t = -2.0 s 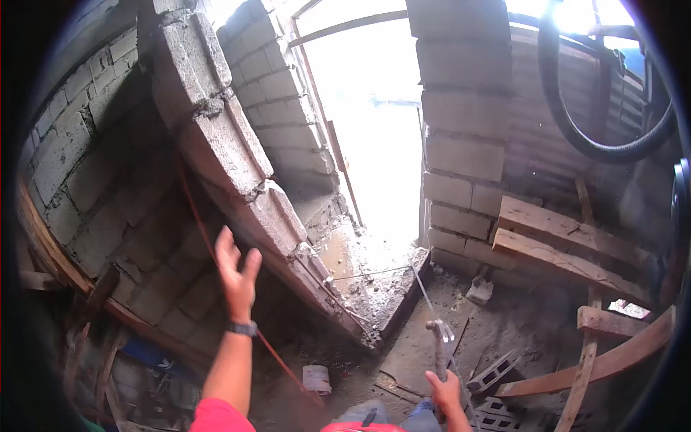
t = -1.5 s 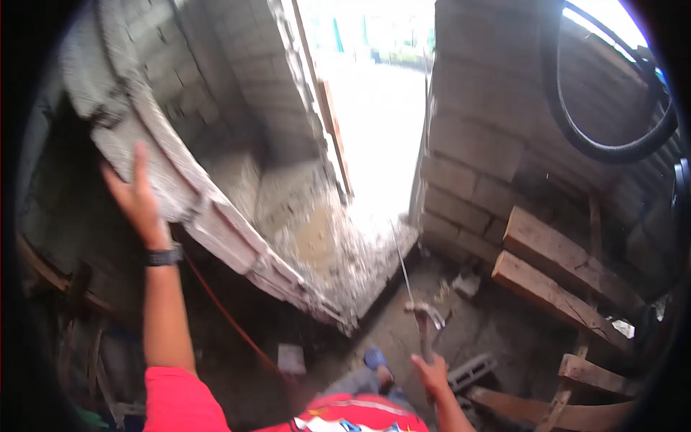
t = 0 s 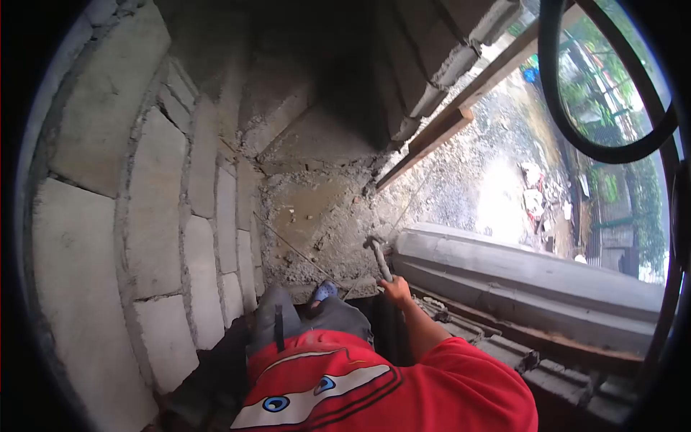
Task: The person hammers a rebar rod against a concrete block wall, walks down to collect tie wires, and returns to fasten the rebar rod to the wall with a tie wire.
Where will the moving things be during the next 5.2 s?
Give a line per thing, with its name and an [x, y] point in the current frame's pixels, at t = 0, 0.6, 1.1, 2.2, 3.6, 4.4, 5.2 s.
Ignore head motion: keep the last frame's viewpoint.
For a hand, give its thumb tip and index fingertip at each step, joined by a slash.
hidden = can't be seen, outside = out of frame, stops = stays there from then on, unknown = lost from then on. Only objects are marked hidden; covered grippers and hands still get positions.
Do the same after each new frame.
claw hammer: [381, 261] [374, 253] [403, 188] [396, 115] hidden hidden hidden
left hand: [199, 388]/[193, 382] [247, 263]/[250, 251] [313, 66]/[319, 69] unknown
right hand: [378, 279]/[387, 281] [378, 266]/[385, 272] [399, 205]/[406, 217] [385, 116]/[382, 137] [261, 47]/[239, 75] unknown

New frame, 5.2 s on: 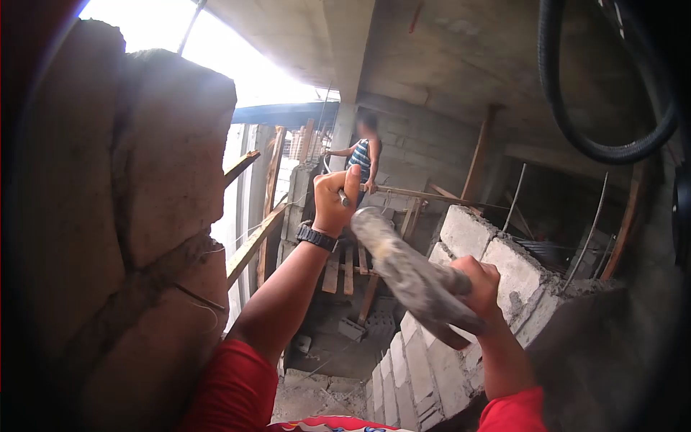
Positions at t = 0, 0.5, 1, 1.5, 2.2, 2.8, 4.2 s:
claw hammer: [432, 281] [469, 310] [436, 278] [415, 242] [550, 260] [580, 356] [356, 219]
straight dark rebar rod: [337, 186] [337, 187] [342, 186] [348, 182] [349, 180] [355, 180] [259, 187]
left hand: [356, 162]/[346, 188] [350, 162]/[346, 187] [350, 164]/[342, 190] [356, 161]/[348, 187] [354, 154]/[346, 178] [358, 157]/[350, 180] [225, 181]/[233, 193]
right hand: [426, 298]/[449, 273] [434, 299]/[445, 292] [408, 281]/[433, 268] [406, 271]/[435, 261] [498, 325]/[463, 286] [539, 384]/[494, 316] [362, 236]/[347, 256]

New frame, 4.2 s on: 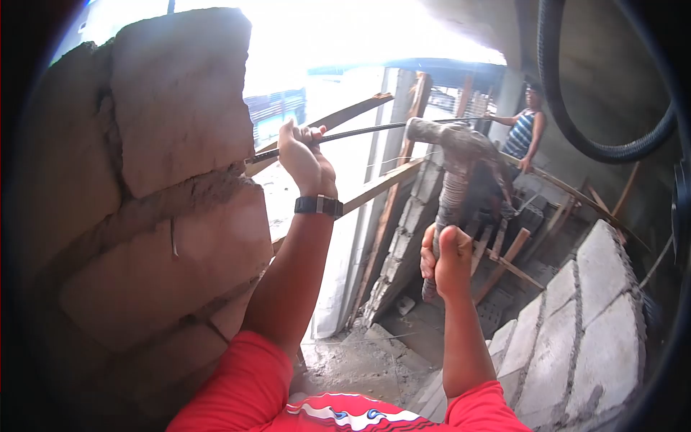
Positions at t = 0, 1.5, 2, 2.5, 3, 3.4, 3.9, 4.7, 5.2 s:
claw hammer: [453, 194] [510, 254] [441, 356] outside outside outside [410, 425] [449, 350] [463, 264]
straight dark rebar rod: [367, 130] [424, 126] [424, 126] [424, 126] hidden hidden hidden hidden hidden
left hand: [286, 117]/[293, 130] [301, 160]/[298, 145] [356, 370]/[353, 360] [326, 379]/[324, 376] [341, 367]/[340, 362] [340, 364]/[335, 364] [363, 353]/[360, 349] [418, 275]/[421, 271] [431, 198]/[433, 191]
right hand: [450, 224]/[428, 243] [521, 268]/[492, 275] [440, 361]/[442, 372] outside outside outside [410, 424]/[412, 431] [449, 347]/[451, 351] [473, 266]/[475, 262]

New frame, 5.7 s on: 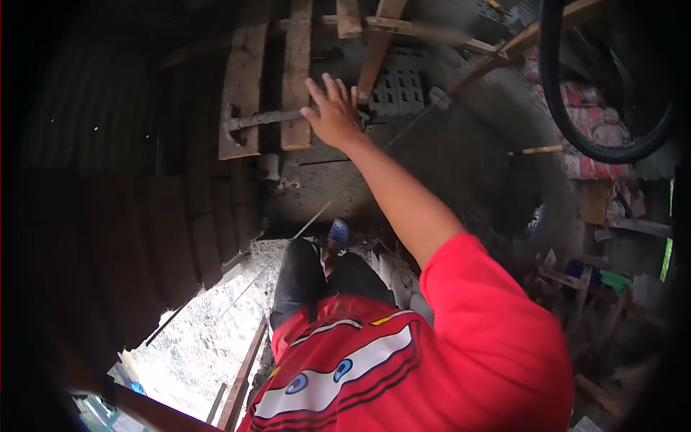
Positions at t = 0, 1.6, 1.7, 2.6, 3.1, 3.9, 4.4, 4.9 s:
long thin flexible rebar rod: [321, 212] [321, 212] [321, 212] [481, 47] [476, 32] hidden hidden hidden

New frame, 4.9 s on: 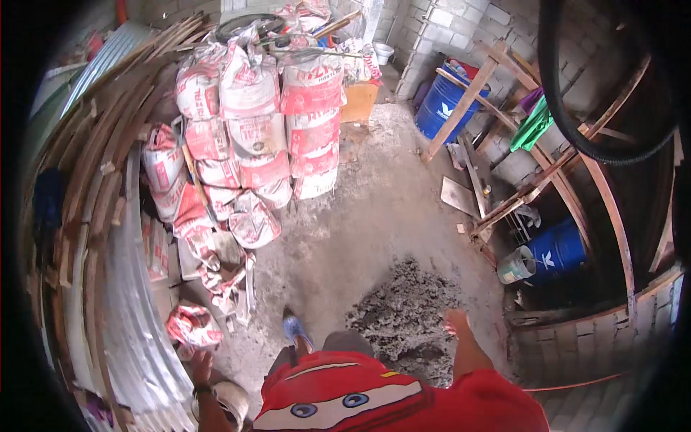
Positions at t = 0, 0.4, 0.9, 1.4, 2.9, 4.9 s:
left hand: [210, 348]/[209, 349] [297, 180]/[294, 176] [317, 51]/[317, 39] [317, 40]/[315, 38] [376, 47]/[379, 50] [369, 112]/[395, 119]
right hand: [447, 313]/[444, 316] [411, 297]/[409, 299] [407, 151]/[410, 154] [380, 78]/[383, 81] [381, 46]/[381, 49] [364, 149]/[365, 157]

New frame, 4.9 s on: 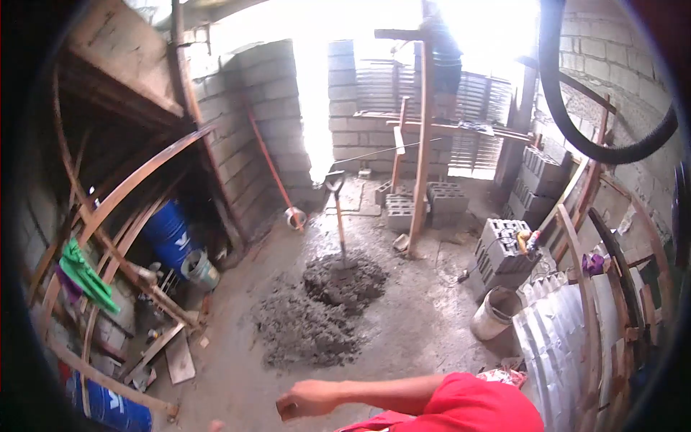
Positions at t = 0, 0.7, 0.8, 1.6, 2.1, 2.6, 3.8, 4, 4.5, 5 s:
left hand: outside/[246, 409] [391, 256]/[394, 260] [367, 245]/[370, 248] [354, 226]/[357, 226] [381, 171]/[383, 173] [353, 158]/[355, 159] [328, 120]/[331, 125] [339, 118]/[336, 121] [343, 116]/[339, 117] [330, 116]/[329, 120]
right hand: [301, 410]/[301, 407] [423, 285]/[420, 282] [431, 287]/[430, 285] [452, 263]/[452, 267] [397, 159]/[398, 162] [380, 89]/[381, 88] [352, 106]/[353, 106] [353, 109]/[354, 109] [348, 119]/[348, 121] [333, 111]/[330, 112]

